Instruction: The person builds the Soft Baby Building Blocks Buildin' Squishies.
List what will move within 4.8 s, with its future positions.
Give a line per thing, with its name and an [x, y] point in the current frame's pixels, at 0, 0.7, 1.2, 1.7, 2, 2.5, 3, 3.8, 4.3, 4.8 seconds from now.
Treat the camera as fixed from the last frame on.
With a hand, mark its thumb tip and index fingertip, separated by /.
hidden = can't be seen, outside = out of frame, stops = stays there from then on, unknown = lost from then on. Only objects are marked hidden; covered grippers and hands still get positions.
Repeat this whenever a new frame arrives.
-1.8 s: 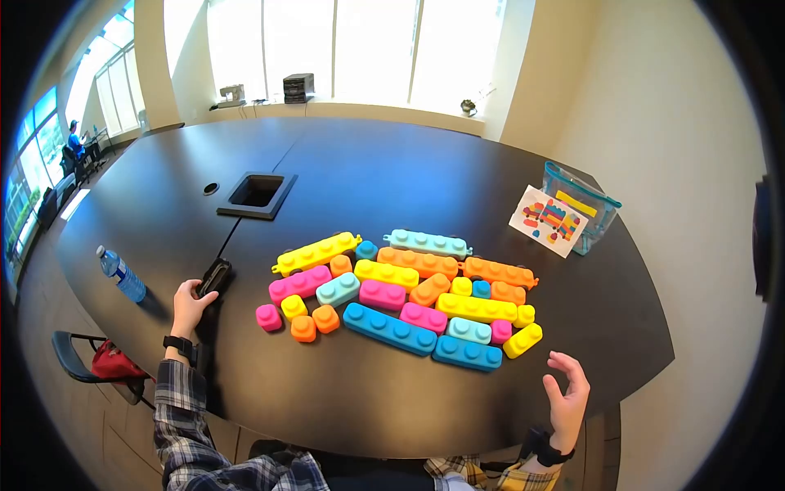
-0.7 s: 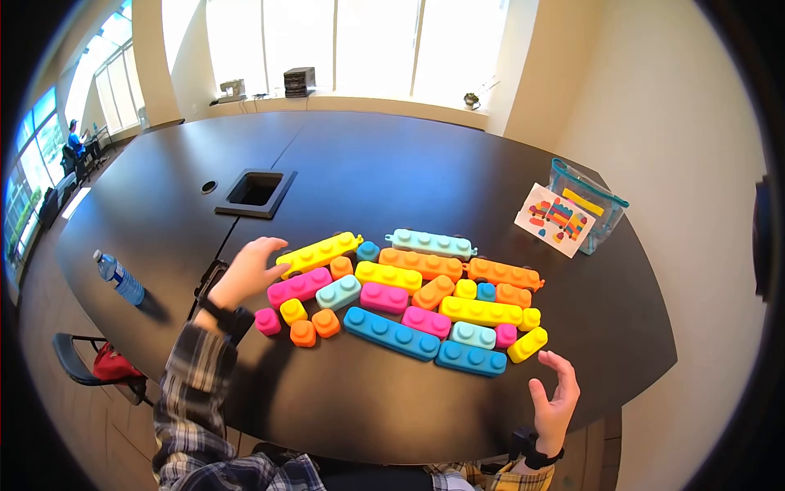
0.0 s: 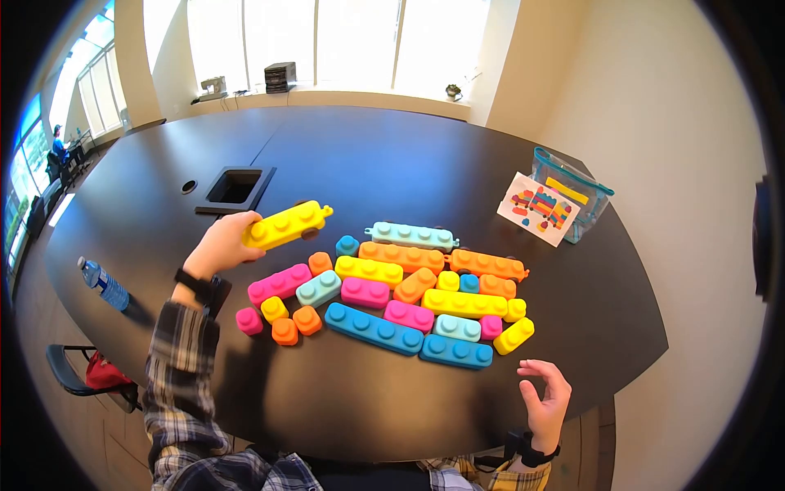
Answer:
yellow wheeled base block: [282, 227] [390, 381] stops
pink one-stud block: [249, 320] [249, 320] [249, 320] [249, 320] [249, 320] [249, 320] [248, 320] [348, 374] stops
left hand: [261, 250]/[258, 222] [360, 394]/[370, 363] [344, 396]/[347, 358] [350, 396]/[355, 363] [351, 398]/[357, 364] [349, 396]/[356, 362] [246, 328]/[242, 297] [347, 388]/[353, 359] stops
right hand: [517, 379]/[527, 362] [442, 401]/[443, 374] [446, 392]/[443, 369] [441, 386]/[439, 373] [442, 388]/[440, 374] [442, 384]/[441, 373] [442, 389]/[442, 375] [441, 387]/[438, 377] stops

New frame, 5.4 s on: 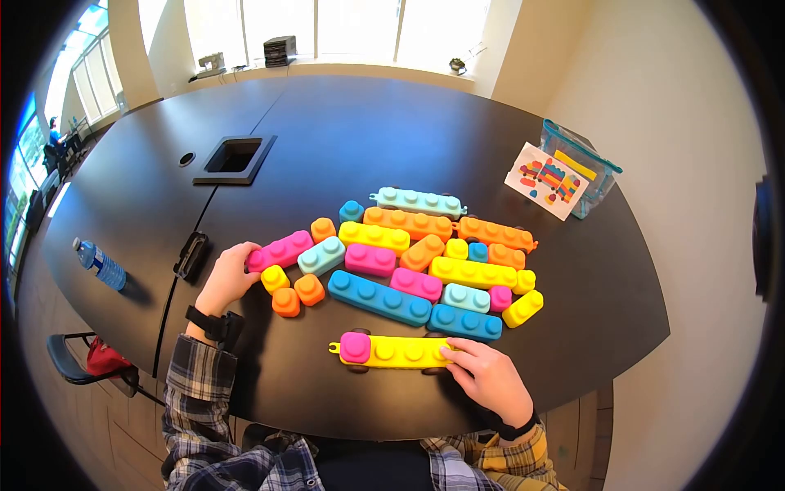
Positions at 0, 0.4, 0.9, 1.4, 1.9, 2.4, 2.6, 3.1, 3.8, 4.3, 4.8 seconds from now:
pink three-stud block: [280, 250] [338, 287] [406, 346] stops
yellow one-stud block: [275, 279] [275, 279] [275, 279] [275, 279] [275, 279] [275, 279] [275, 279] [274, 279] [369, 344] stops
left hand: [260, 273]/[258, 246] [294, 303]/[306, 265] [372, 354]/[387, 317] [356, 359]/[356, 331] [354, 357]/[353, 332] [356, 358]/[356, 332] [356, 358]/[356, 332] [266, 289]/[275, 262] [354, 360]/[378, 320] [363, 362]/[384, 327] [379, 363]/[383, 327]
right hand: [448, 365]/[445, 350] [449, 357]/[457, 310] [423, 367]/[416, 327] [426, 365]/[417, 331] [423, 365]/[412, 331] [443, 361]/[439, 332] [442, 361]/[438, 333] [441, 362]/[437, 333] [434, 362]/[430, 333] stops

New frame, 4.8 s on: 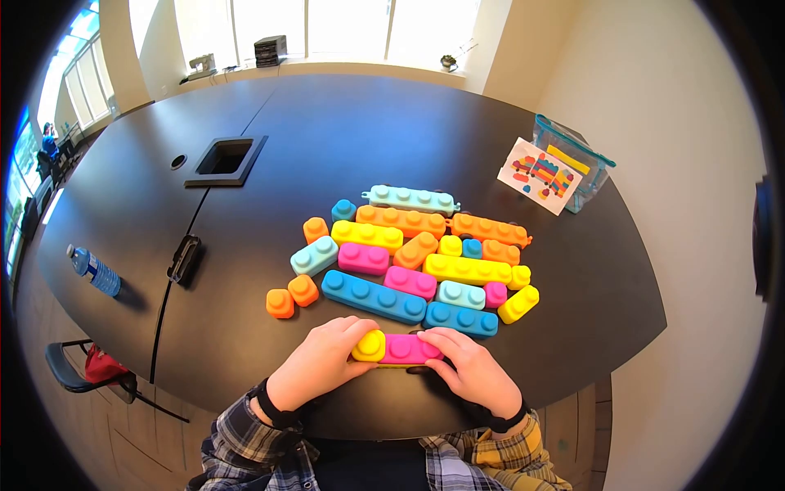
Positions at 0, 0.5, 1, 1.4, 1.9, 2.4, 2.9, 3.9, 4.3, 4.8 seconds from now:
yellow wheeled base block: [390, 365] [384, 366] [377, 366] [378, 365] [380, 367] [383, 367] [379, 366] [382, 366] [380, 366] [373, 365]
pink one-stud block: [342, 349] [339, 346] [335, 347] [335, 347] [335, 354] [336, 347] [333, 350] [337, 348] [334, 347] [327, 346]
pink three-stud block: [405, 349] [402, 349] [399, 350] [399, 350] [400, 351] [401, 362] [395, 364] [400, 362] [397, 362] [389, 362]
light blue two-stud block: [314, 255] [314, 255] [315, 257] [316, 255] [398, 308] [421, 341] [414, 347] [418, 345] [416, 346] [409, 346]
orange one-stud block: [280, 303] [280, 303] [280, 303] [280, 303] [280, 303] [280, 303] [280, 303] [280, 303] [279, 304] [312, 305]
left hand: [375, 362]/[378, 326] [359, 363]/[355, 321] [311, 281]/[307, 260] [302, 261]/[293, 249] [366, 315]/[372, 286] [351, 366]/[357, 314] [342, 361]/[345, 332] [346, 360]/[350, 331] [288, 319]/[283, 281] [308, 319]/[307, 286]
right hand: [428, 362]/[421, 332] [428, 361]/[421, 332] [427, 360]/[421, 332] [427, 361]/[420, 332] [430, 337]/[440, 290] [443, 354]/[440, 318] [431, 361]/[426, 333] [434, 356]/[437, 325] [432, 357]/[433, 324] [425, 357]/[427, 326]

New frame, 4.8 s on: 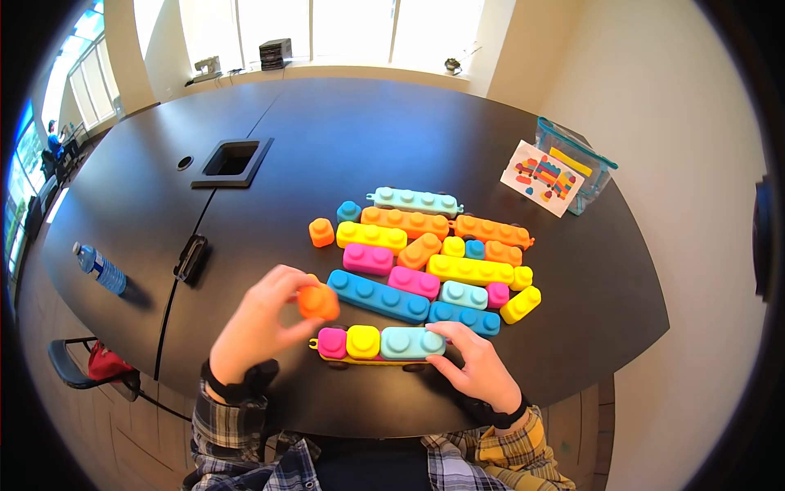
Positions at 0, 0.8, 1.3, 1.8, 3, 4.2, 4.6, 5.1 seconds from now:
orange one-stud block: [318, 302] [394, 339] [392, 339] [391, 343] [390, 339] [398, 336] stops
orange one-stud block: [309, 289] [309, 289] [308, 289] [391, 304] [427, 340] [435, 336] stops
left hand: [314, 317]/[313, 284] [387, 357]/[395, 315] [310, 299]/[307, 271] [381, 321]/[391, 267] [351, 356]/[353, 321] [357, 355]/[358, 320] stops
right hand: [428, 355]/[430, 325] [422, 357]/[424, 324] [423, 357]/[424, 325] [414, 335]/[418, 281] [429, 357]/[424, 321] [429, 355]/[434, 312] stops

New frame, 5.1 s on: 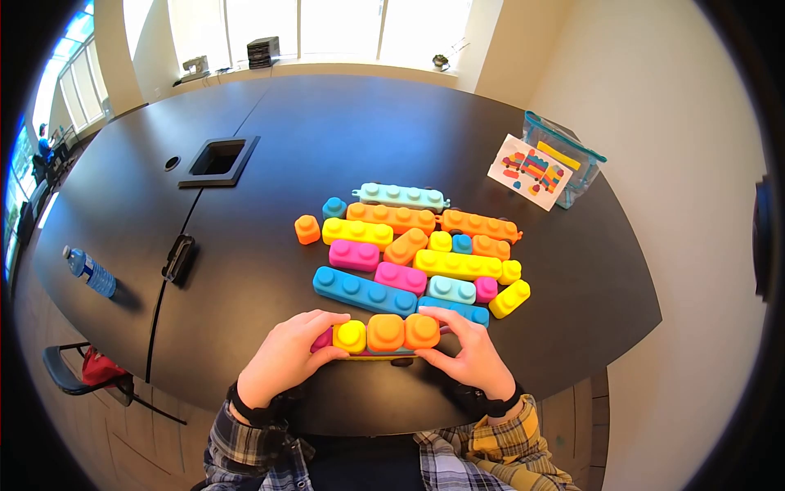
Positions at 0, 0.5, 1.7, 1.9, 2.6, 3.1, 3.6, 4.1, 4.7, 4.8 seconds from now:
yellow wheeled base block: [373, 357] [371, 357] [261, 231] [267, 231] [284, 237] [281, 241] stops
pink one-stud block: [321, 339] hidden hidden hidden hidden [243, 246] stops
pink three-stud block: [386, 354] [385, 352] [262, 221] [272, 219] [287, 228] stops
yellow one-stud block: [350, 336] [350, 336] [231, 225] [243, 220] [257, 226] stops
light blue two-stud block: [402, 350] [400, 348] [261, 205] [273, 203] [290, 211] stops
orange one-stud block: [385, 331] [385, 330] [241, 196] [257, 192] [273, 199] stops
orange one-stud block: [422, 331] [421, 328] [259, 178] [275, 176] [292, 184] stops
light blue wheeled base block: [401, 195] [401, 195] [401, 195] [401, 195] [401, 195] [401, 195] [401, 195] [399, 197] [414, 224] [394, 306]
left hand: [346, 353]/[345, 317] [350, 357]/[356, 315] [246, 242]/[227, 220] [255, 240]/[237, 218] [269, 248]/[251, 222] [263, 243]/[237, 197] [290, 316]/[280, 304] [308, 329]/[298, 315] [311, 332]/[299, 305] [321, 334]/[305, 295]
right hand: [417, 351]/[420, 306] [414, 348]/[417, 302] [401, 359]/[399, 313] [405, 361]/[401, 322] [412, 352]/[410, 318] [431, 347]/[428, 312] [429, 215]/[431, 197] [419, 204]/[411, 187] [445, 254]/[438, 211] [435, 324]/[424, 279]

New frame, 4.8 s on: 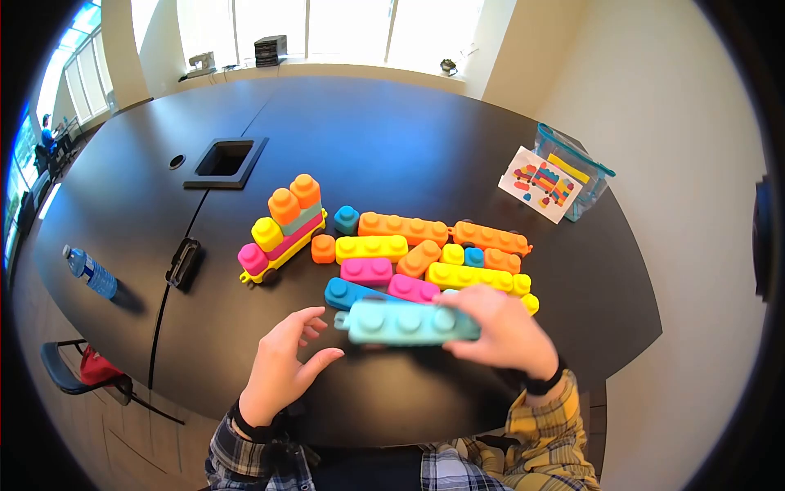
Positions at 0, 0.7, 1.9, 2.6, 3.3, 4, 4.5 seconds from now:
light blue wheeled base block: [411, 323] [394, 360] [395, 356] [396, 355] [398, 365] [398, 365] [402, 370]
orange four-stud block: [404, 227] [404, 227] [404, 227] [405, 229] [399, 300] [393, 354] [397, 354]
left hand: [335, 348]/[320, 309] [359, 379]/[361, 340] [352, 369]/[357, 343] [365, 218]/[366, 212] [343, 304]/[342, 284] [344, 362]/[344, 340] [345, 361]/[347, 340]
right hand: [450, 339]/[440, 296] [434, 367]/[431, 340] [441, 362]/[439, 349] [440, 362]/[439, 348] [451, 342]/[470, 290] [441, 359]/[443, 336] [440, 361]/[443, 339]

